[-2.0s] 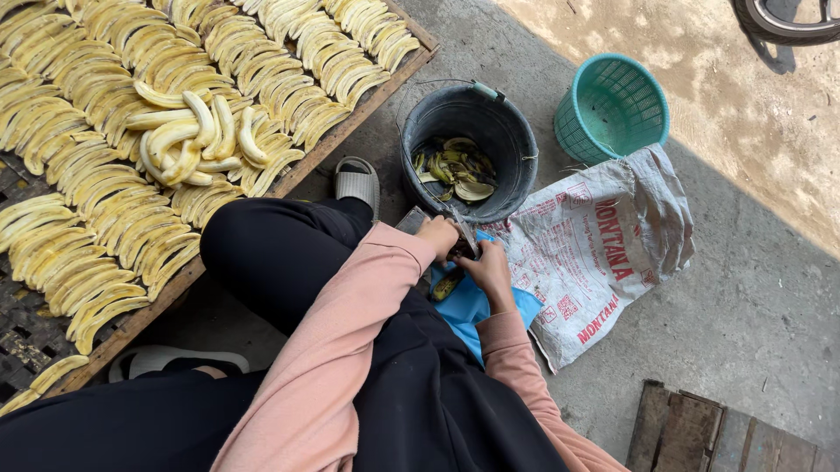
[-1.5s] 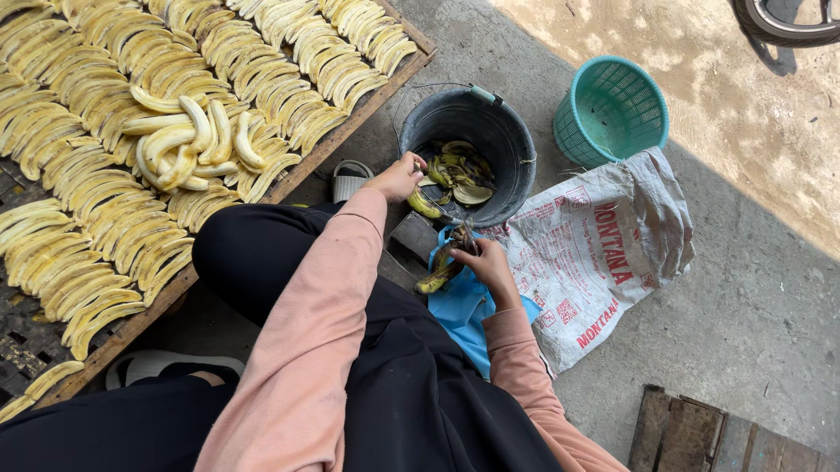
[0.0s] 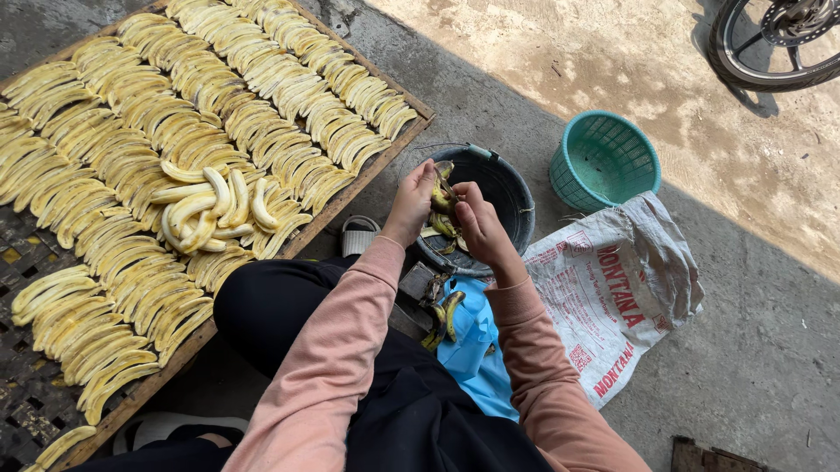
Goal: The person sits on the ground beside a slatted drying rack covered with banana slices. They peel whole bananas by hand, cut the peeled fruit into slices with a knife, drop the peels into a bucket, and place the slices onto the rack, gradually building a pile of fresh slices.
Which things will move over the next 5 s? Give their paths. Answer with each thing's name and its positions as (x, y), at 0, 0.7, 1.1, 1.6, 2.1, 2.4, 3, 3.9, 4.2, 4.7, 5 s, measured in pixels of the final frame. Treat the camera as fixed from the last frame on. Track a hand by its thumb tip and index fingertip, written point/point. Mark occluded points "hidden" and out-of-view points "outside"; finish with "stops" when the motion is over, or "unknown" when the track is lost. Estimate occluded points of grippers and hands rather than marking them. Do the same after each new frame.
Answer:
long kitchen knife: hidden (498, 154) (485, 166) (494, 140) (483, 152) (516, 171) (475, 168) (462, 173) (463, 174) (559, 111) (460, 203)
small banana: (441, 194) (432, 205) (432, 198) (426, 197) (441, 187) (387, 166) (412, 165) (402, 168) (403, 167) (427, 184) (398, 168)
left hand: (430, 165)/(444, 164) (433, 173)/(451, 181) (421, 166)/(431, 167) (419, 166)/(425, 167) (441, 165)/(450, 170) (368, 152)/(370, 147) (421, 161)/(404, 148) (397, 153)/(407, 155) (401, 149)/(412, 154) (436, 177)/(438, 159) (397, 143)/(399, 136)
right hand: (460, 202)/(453, 196) (474, 172)/(475, 169) (450, 179)/(467, 154) (475, 155)/(483, 142) (447, 163)/(447, 160) (486, 165)/(484, 163) (442, 180)/(442, 173) (426, 194)/(434, 184) (432, 188)/(436, 183) (529, 131)/(534, 132) (466, 201)/(468, 176)

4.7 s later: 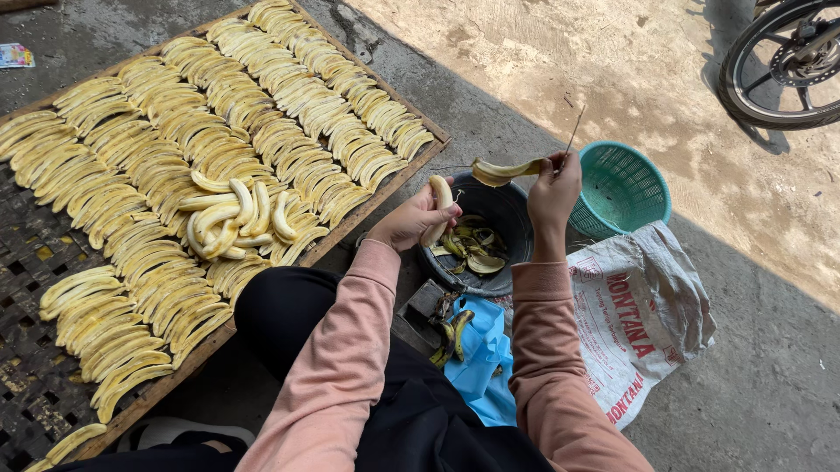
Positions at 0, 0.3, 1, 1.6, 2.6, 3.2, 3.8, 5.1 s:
long kitchen knife: (571, 140) (471, 223) (419, 230) hidden (485, 228) (448, 314) (523, 284) (484, 199)
small banana: (441, 203) (415, 187) (399, 195) (406, 211) (266, 199) stops
small banana with browned skin: hidden hidden hidden hidden hidden hidden (469, 290) (471, 237)
left hand: (449, 198)/(452, 181) (413, 164)/(415, 157) (370, 166)/(388, 165) (380, 175)/(399, 179) (285, 170)/(307, 171) (454, 318)/(435, 313) (478, 243)/(449, 206) (470, 223)/(474, 198)
right hand: (541, 157)/(546, 158) (478, 222)/(481, 198) (428, 242)/(425, 210) (419, 228)/(416, 199) (477, 244)/(498, 233) (435, 332)/(454, 320) (494, 278)/(500, 266) (484, 217)/(492, 202)

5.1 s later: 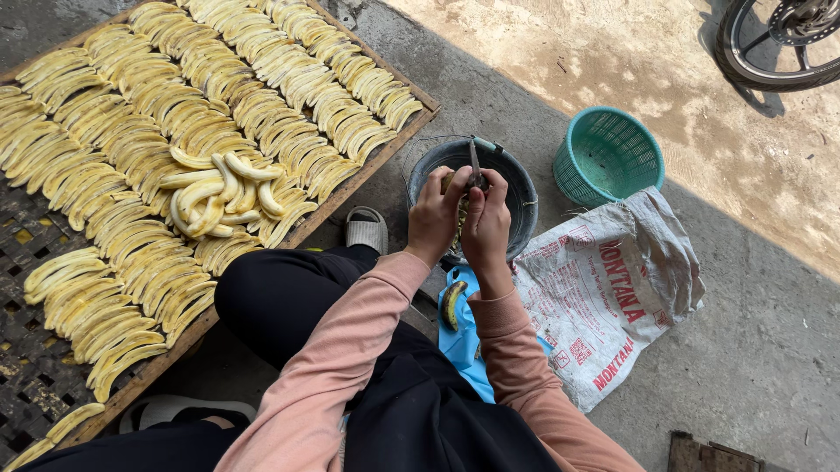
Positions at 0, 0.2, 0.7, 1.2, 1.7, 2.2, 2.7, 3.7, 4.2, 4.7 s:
long kitchen knife: (475, 168) (489, 175) (485, 179) (455, 171) (460, 155) (553, 86) (488, 145) (459, 194) (496, 123) (457, 238)
small banana with browned skin: (462, 207) (463, 201) (378, 144) (406, 157) (424, 156) (447, 180) (446, 175) (430, 178) (436, 181) (388, 167)
left hand: (461, 193)/(464, 167) (459, 186)/(466, 169) (388, 137)/(371, 124) (413, 155)/(421, 149) (429, 155)/(443, 157) (438, 188)/(460, 170) (436, 186)/(439, 175) (427, 171)/(442, 164) (438, 173)/(443, 149) (367, 130)/(385, 129)
right hand: (475, 186)/(483, 170) (505, 168)/(478, 175) (495, 163)/(490, 160) (436, 178)/(444, 167) (470, 169)/(466, 151) (546, 103)/(544, 100) (463, 152)/(452, 154) (433, 206)/(427, 196) (466, 130)/(464, 131) (454, 215)/(463, 210)

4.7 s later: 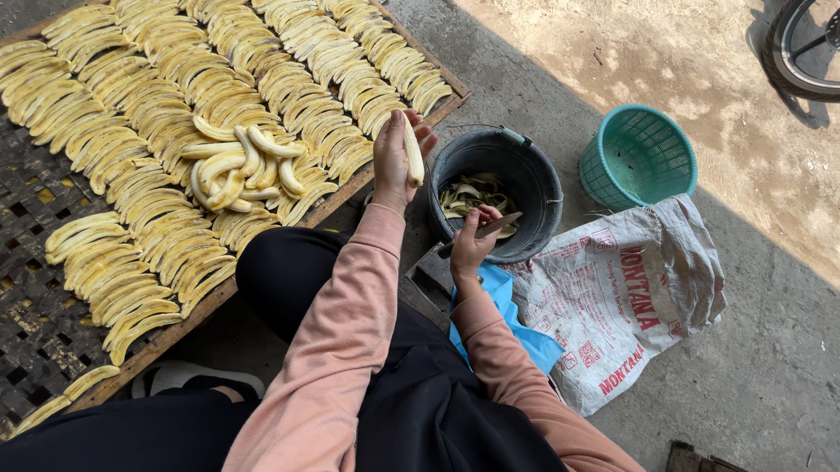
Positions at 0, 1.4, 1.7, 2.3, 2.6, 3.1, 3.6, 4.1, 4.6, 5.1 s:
long kitchen knife: (475, 231) hidden (387, 135) (430, 113) (469, 239) (490, 255) (494, 173) (449, 187) (538, 113) (502, 121)
small banana with browned skin: (412, 152) (405, 159) (405, 164) (296, 149) (211, 162) (211, 162) (211, 162) (211, 162) (211, 162) hidden
small dark-spotted banana: (464, 298) (464, 298) (464, 298) (464, 298) (464, 298) (467, 288) (455, 173) (469, 173) (458, 172) (461, 172)
left hand: (393, 112)/(411, 111) (377, 124)/(396, 126) (385, 132)/(401, 129) (262, 115)/(271, 112) (263, 123)/(290, 127) (462, 188)/(454, 194) (444, 150)/(460, 158) (454, 158)/(472, 162) (447, 153)/(462, 163) (456, 152)/(459, 146)
right hand: (474, 207)/(484, 202) (419, 190)/(418, 156) (411, 182)/(411, 143) (436, 148)/(465, 96) (479, 249)/(507, 243) (470, 262)/(487, 261) (504, 202)/(523, 165) (465, 204)/(475, 168) (542, 138)/(532, 141) (472, 149)/(477, 145)

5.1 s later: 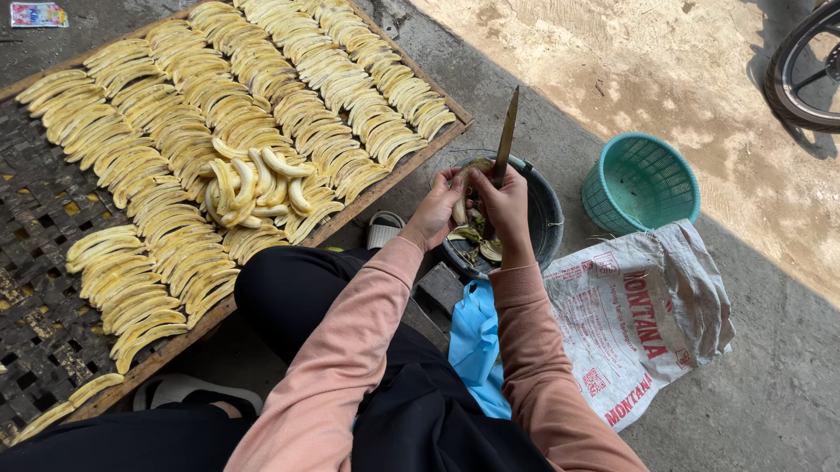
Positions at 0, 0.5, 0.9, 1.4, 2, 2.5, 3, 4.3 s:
long kitchen knife: (504, 147) (505, 147) (528, 171) (475, 164) (501, 142) (564, 159) (409, 203) (365, 141)
small dark-spotted banana: (462, 194) (457, 175) (392, 165) (426, 177) (437, 181) (431, 184) (397, 174) (385, 173)
left hand: (459, 176)/(463, 171) (467, 174)/(468, 167) (387, 144)/(387, 141) (420, 157)/(429, 160) (447, 160)/(458, 172) (430, 148)/(441, 146) (372, 144)/(390, 140) (368, 142)/(390, 132)
right hand: (474, 173)/(479, 169) (477, 173)/(474, 173) (497, 195)/(515, 175) (454, 191)/(455, 194) (486, 176)/(493, 173) (547, 178)/(567, 157) (427, 231)/(420, 200) (400, 188)/(395, 148)

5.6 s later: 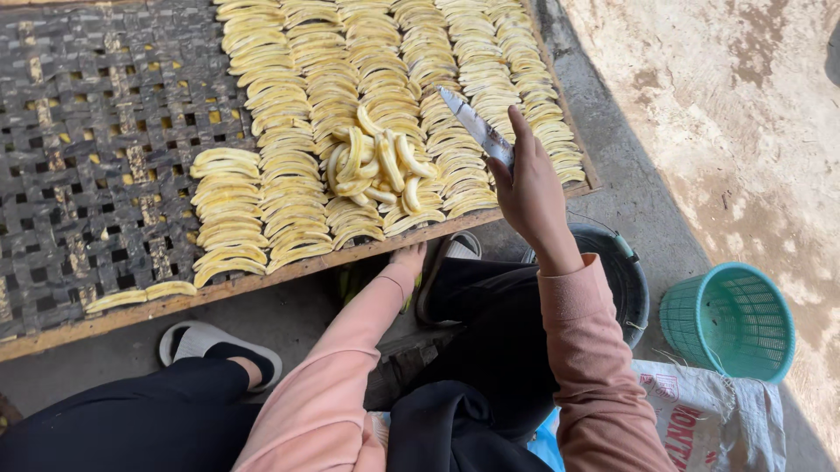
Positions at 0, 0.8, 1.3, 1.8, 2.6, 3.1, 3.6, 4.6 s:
long kitchen knife: (478, 128) (536, 118) (685, 252) (661, 233) (640, 265) (697, 222) (752, 254) (572, 211)
green banana: hidden (395, 253) (665, 173) (625, 221) (600, 179) (621, 223) (594, 237) (568, 192)
left hand: (425, 247)/(430, 230) (410, 258)/(402, 247) (677, 206)/(651, 182) (627, 238)/(647, 225) (597, 168)/(614, 163) (620, 196)/(626, 204) (619, 246)/(641, 220) (573, 152)/(589, 157)
right hand: (488, 163)/(517, 107) (536, 153)/(582, 101) (664, 283)/(714, 260) (642, 266)/(670, 252) (636, 266)/(643, 261) (653, 220)/(642, 212) (724, 242)/(704, 249) (574, 256)/(584, 224)

